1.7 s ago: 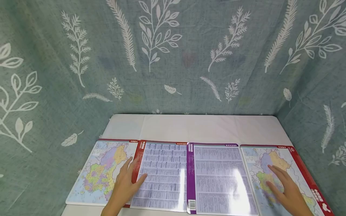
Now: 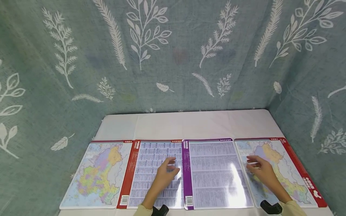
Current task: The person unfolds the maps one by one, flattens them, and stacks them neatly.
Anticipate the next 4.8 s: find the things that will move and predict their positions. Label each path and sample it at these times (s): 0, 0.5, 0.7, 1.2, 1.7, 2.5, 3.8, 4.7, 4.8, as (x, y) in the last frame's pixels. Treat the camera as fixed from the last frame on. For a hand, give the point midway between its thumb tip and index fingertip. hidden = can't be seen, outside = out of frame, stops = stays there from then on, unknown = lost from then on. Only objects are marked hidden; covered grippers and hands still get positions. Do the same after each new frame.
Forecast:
purple-edged folding world map: (215, 173) (215, 173) (215, 172) (214, 171) (211, 169) (207, 168) (204, 167) (203, 164) (204, 163)
left hand: (172, 163) (177, 166) (178, 168) (176, 168) (175, 168) (170, 167) (166, 168) (164, 165) (164, 165)
right hand: (239, 160) (234, 161) (235, 161) (233, 162) (230, 161) (229, 162) (228, 169) (229, 166) (230, 166)

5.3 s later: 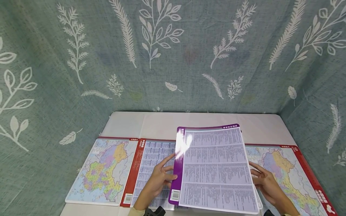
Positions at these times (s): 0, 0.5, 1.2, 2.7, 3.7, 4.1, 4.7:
purple-edged folding world map: (212, 166) (209, 164) (208, 160) (209, 153) (207, 147) (206, 145) (203, 143)
left hand: (169, 165) (166, 163) (162, 160) (154, 152) (150, 148) (149, 147) (146, 147)
right hand: (241, 169) (240, 166) (239, 162) (248, 156) (253, 151) (254, 151) (255, 149)

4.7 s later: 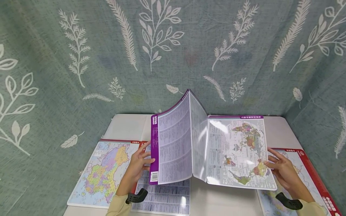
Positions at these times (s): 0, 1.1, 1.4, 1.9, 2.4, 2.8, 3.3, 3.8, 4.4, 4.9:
purple-edged folding world map: (204, 146) (201, 137) (200, 135) (200, 131) (200, 127) (200, 125) (201, 123) (201, 122) (202, 127) (203, 130)
left hand: (147, 150) (142, 143) (141, 141) (140, 139) (138, 136) (137, 135) (135, 133) (135, 131) (130, 132) (127, 130)
right hand: (258, 154) (259, 147) (260, 146) (262, 143) (262, 140) (262, 137) (264, 135) (266, 131) (266, 133) (268, 132)

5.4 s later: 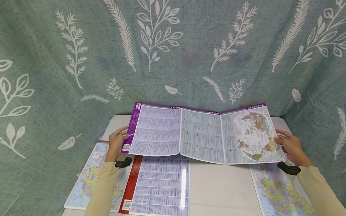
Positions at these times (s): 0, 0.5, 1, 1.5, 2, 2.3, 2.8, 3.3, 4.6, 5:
left hand: (122, 130) (122, 132) (122, 133) (124, 135) (127, 140) (128, 140) (126, 140) (123, 142) (122, 148) (123, 152)
right hand: (266, 132) (264, 137) (264, 140) (264, 141) (260, 145) (259, 147) (258, 146) (253, 145) (236, 150) (230, 153)

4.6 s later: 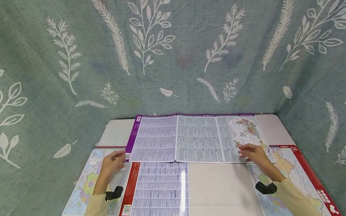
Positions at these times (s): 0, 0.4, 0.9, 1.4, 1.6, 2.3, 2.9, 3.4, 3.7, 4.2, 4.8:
red-edged folding map with text cover: (158, 183) (158, 183) (158, 183) (158, 183) (158, 183) (158, 183) (158, 183) (160, 184) (159, 185) (160, 187) (160, 192)
left hand: (119, 153) (120, 156) (124, 161) (126, 169) (128, 172) (129, 174) (126, 177) (126, 180) (126, 181) (125, 183) (124, 190)
right hand: (232, 149) (226, 151) (218, 157) (209, 163) (207, 164) (192, 177) (187, 183) (184, 184) (183, 186) (182, 188) (183, 192)

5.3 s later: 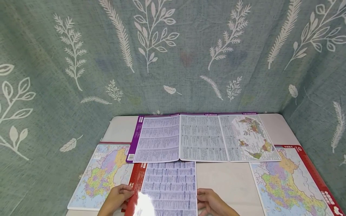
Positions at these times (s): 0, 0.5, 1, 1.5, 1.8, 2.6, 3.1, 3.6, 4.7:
red-edged folding map with text cover: (163, 193) (164, 194) (163, 197) (162, 195) (161, 194) (165, 192) (168, 190) (169, 189) (169, 184)
left hand: (128, 191) (128, 192) (127, 199) (126, 197) (125, 196) (129, 194) (132, 192) (132, 191) (131, 188)
right hand: (186, 196) (187, 196) (187, 202) (186, 202) (185, 202) (190, 199) (192, 196) (194, 194) (196, 191)

